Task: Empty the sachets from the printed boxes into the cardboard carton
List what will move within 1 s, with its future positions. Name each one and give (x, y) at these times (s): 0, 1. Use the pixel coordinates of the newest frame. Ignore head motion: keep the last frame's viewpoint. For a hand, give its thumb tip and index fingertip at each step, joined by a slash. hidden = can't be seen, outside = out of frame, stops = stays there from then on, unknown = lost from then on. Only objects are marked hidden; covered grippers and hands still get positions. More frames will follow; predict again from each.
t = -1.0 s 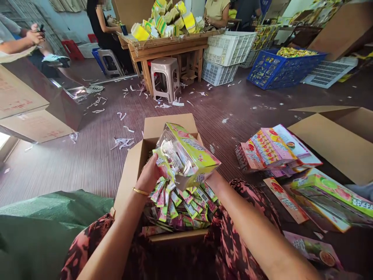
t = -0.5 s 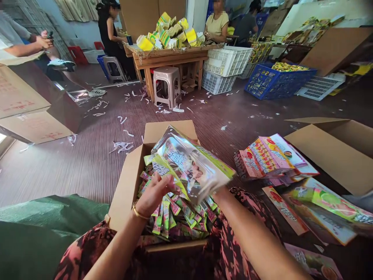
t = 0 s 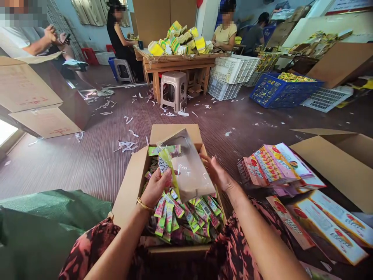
green printed sachet box: (185, 166) (170, 183)
left hand: (173, 169)/(174, 171) (167, 167)/(167, 166)
right hand: (211, 159)/(196, 155) (186, 182)/(181, 168)

